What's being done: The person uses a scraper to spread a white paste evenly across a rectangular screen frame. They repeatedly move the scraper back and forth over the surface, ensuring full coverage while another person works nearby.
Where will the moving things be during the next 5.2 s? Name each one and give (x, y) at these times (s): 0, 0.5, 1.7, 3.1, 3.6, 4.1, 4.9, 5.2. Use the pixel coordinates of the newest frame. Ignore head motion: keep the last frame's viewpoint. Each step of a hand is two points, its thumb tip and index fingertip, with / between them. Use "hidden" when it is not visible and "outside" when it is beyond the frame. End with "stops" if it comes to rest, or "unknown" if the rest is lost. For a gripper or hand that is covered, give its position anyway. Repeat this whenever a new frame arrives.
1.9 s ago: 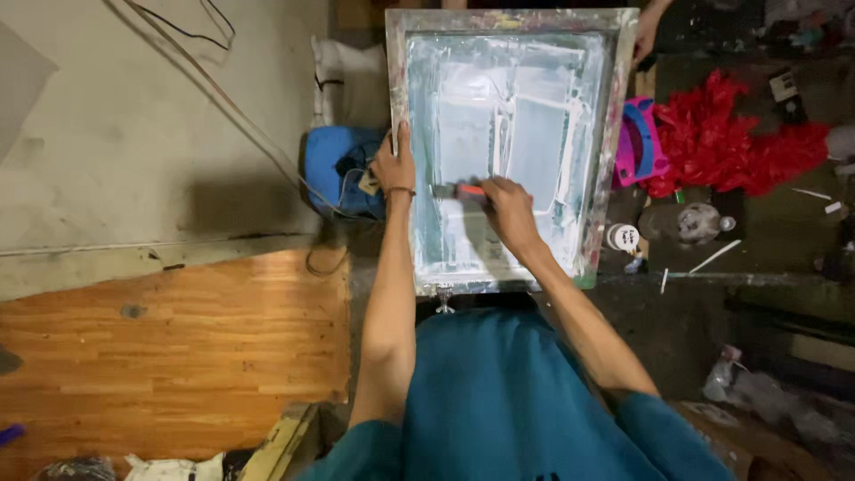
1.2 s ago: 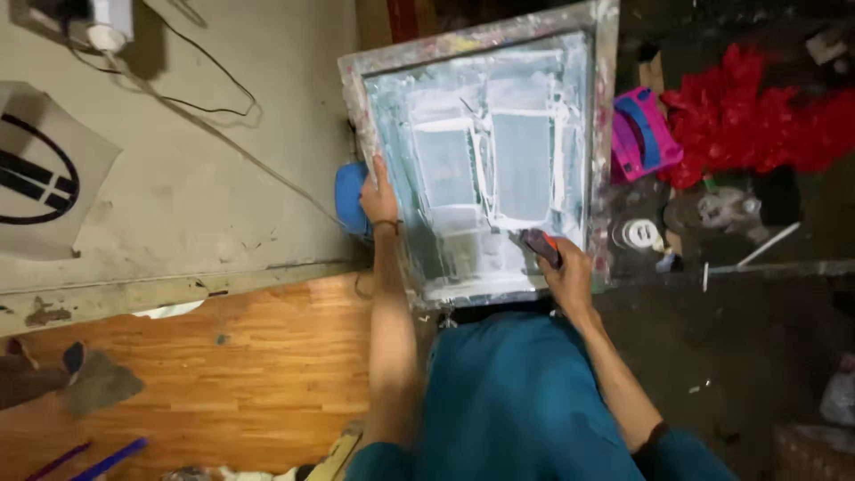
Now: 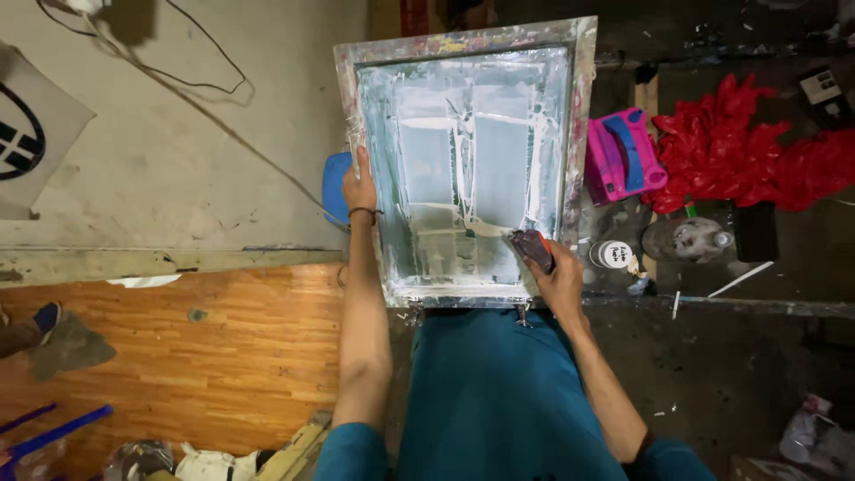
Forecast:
squeegee scraper with orange-edged handle: (533, 250) (537, 247) (556, 237) (548, 141) (511, 231) (497, 250) (492, 222) (488, 229)
left hand: (362, 144)/(364, 155) (362, 146)/(366, 157) (364, 148)/(373, 160) (366, 153)/(377, 163) stops
right hand: (524, 258)/(535, 249) (529, 257)/(539, 246) (544, 239)/(566, 237) (547, 160)/(560, 147) (509, 249)/(515, 232) (504, 257)/(496, 249) (506, 241)/(497, 214) (498, 246)/(494, 221)

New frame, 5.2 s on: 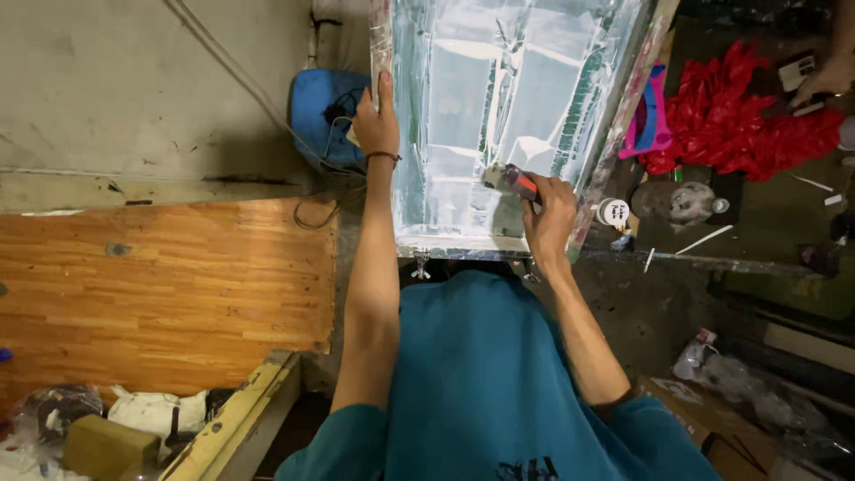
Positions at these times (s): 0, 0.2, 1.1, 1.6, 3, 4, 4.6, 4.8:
squeegee scraper with orange-edged handle: (518, 183) (521, 189) (533, 183) (529, 184) (459, 158) (449, 168) (496, 174) (544, 181)
right hand: (526, 202)/(527, 175) (536, 209)/(531, 179) (534, 187)/(525, 175) (532, 189)/(533, 174) (460, 187)/(474, 159) (463, 171)/(455, 158) (509, 195)/(503, 164) (555, 202)/(553, 178)

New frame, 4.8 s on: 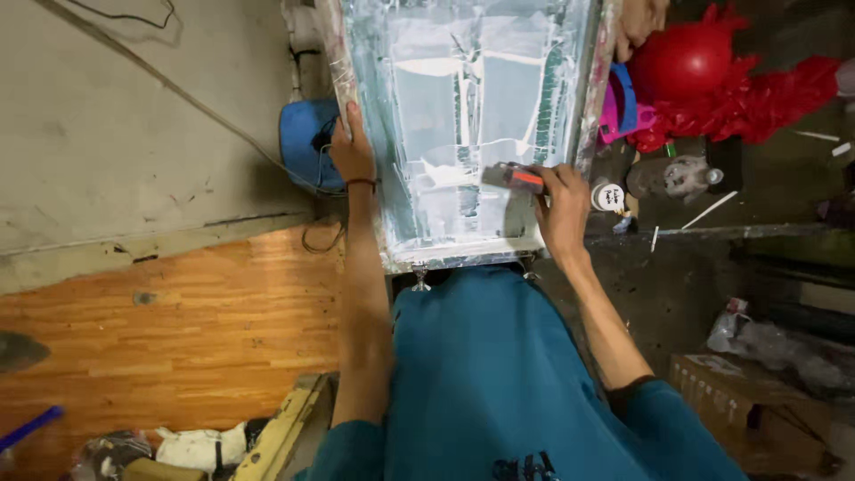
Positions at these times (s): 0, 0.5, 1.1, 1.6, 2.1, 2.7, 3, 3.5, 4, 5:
squeegee scraper with orange-edged handle: (524, 178) (498, 179) (507, 53) (489, 104) (458, 182) (409, 56) (413, 75) (431, 166) (491, 211) (534, 210)
left hand: (353, 105)/(360, 116) (352, 106)/(358, 118) (354, 108)/(351, 100) (361, 105)/(368, 128) (360, 96)/(361, 111) (354, 105)/(364, 117) (358, 101)/(370, 124) (363, 97)/(368, 121) (344, 95)/(360, 116) (335, 95)/(338, 100)
right hand: (538, 196)/(531, 173) (510, 188)/(502, 175) (526, 53)/(514, 38) (501, 101)/(494, 109) (475, 195)/(464, 179) (429, 56)/(414, 54) (424, 75)/(419, 75) (439, 169)/(435, 169) (498, 227)/(492, 202) (527, 220)/(535, 207)

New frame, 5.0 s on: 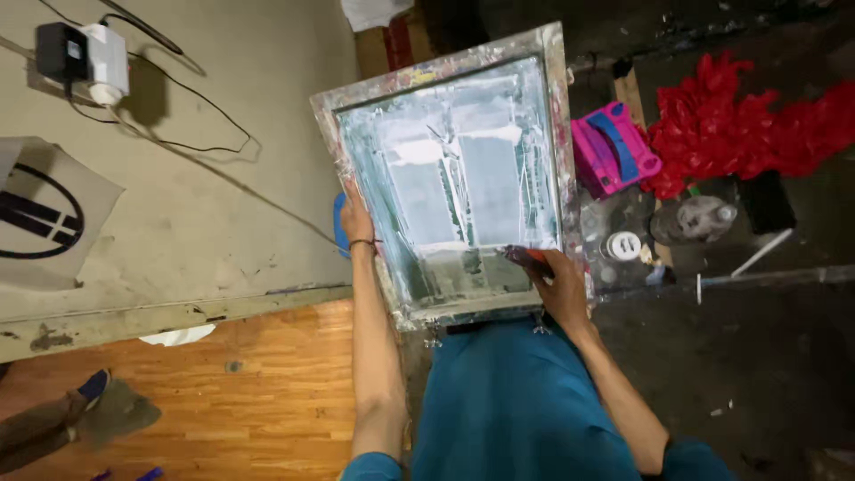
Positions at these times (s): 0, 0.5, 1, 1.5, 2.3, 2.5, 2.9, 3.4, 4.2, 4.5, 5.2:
rectangular screen printing frame: (454, 184) (465, 200) (464, 201) (461, 186) (457, 181) (462, 185) (457, 185) (460, 190) stops
squeegee scraper with orange-edged handle: (532, 261) (530, 255) (523, 255) (513, 258) (459, 240) (431, 266) (463, 255) (485, 262) (528, 281) (525, 251) (479, 266)
left hand: (347, 181)/(358, 185) (349, 178)/(370, 192) (353, 179)/(373, 194) (355, 183)/(367, 187) (355, 192)/(378, 195) (356, 190)/(372, 187) (357, 190)/(375, 190) (357, 193)/(378, 196) (352, 189)/(369, 185) (357, 188)/(367, 183) (362, 187)/(379, 196)
right hand: (526, 271)/(532, 258) (531, 266)/(534, 251) (528, 268)/(527, 250) (514, 273)/(520, 258) (456, 250)/(469, 247) (436, 281)/(442, 269) (467, 270)/(471, 257) (495, 281)/(493, 262) (537, 281)/(527, 267) (540, 251)/(527, 236) (488, 266)/(478, 253)

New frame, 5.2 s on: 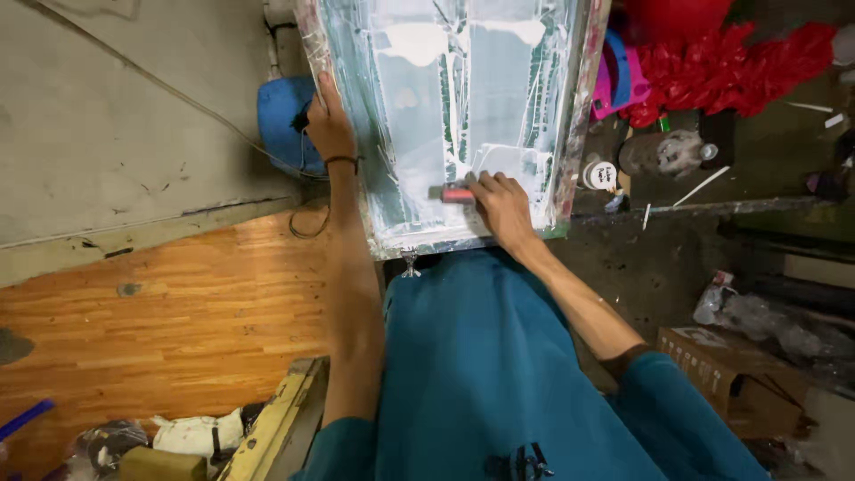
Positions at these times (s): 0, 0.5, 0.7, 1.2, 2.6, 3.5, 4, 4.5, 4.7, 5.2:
squeegee scraper with orange-edged handle: (466, 194) (494, 157) (499, 65) (487, 52) (409, 138) (415, 93) (460, 155) (533, 189) (546, 179) (531, 170)
left hand: (325, 81)/(342, 95) (325, 79)/(344, 86) (325, 78)/(334, 74) (340, 74)/(352, 108) (331, 72)/(349, 91) (342, 72)/(357, 105) (328, 65)/(344, 84) (322, 72)/(327, 82) (321, 69)/(324, 78) (321, 65)/(327, 78)
right hand: (476, 194)/(467, 179) (506, 159)/(490, 143) (516, 58)/(498, 48) (489, 52)/(485, 50) (426, 141)/(417, 134) (422, 93)/(416, 90) (467, 174)/(464, 148) (523, 199)/(536, 192) (535, 187)/(548, 182) (521, 182)/(535, 176)

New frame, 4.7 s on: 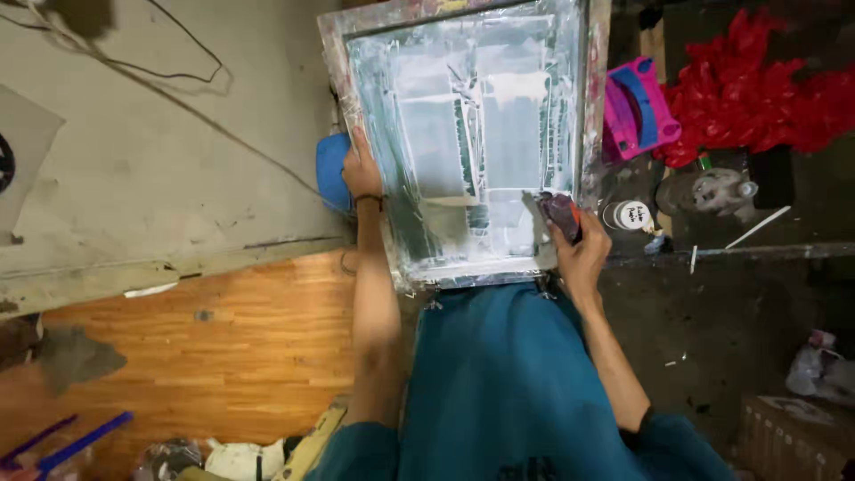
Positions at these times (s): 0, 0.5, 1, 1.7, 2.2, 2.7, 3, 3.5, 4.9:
squeegee scraper with orange-edged handle: (561, 216) (546, 208) (549, 211) (548, 180) (525, 90) (513, 86) (532, 91) (553, 204) (535, 203)
left hand: (358, 126)/(363, 133) (358, 123)/(366, 133) (357, 126)/(364, 128) (367, 138)/(373, 141) (365, 135)/(374, 152) (363, 134)/(374, 151) (364, 134)/(377, 153) (361, 136)/(374, 156) (363, 126)/(372, 136)
right hand: (551, 225)/(564, 220) (538, 219)/(551, 213) (540, 222)/(551, 211) (545, 195)/(551, 176) (537, 111)/(526, 83) (529, 103)/(514, 79) (539, 112)/(536, 85) (543, 206)/(554, 205) (529, 201)/(523, 189)

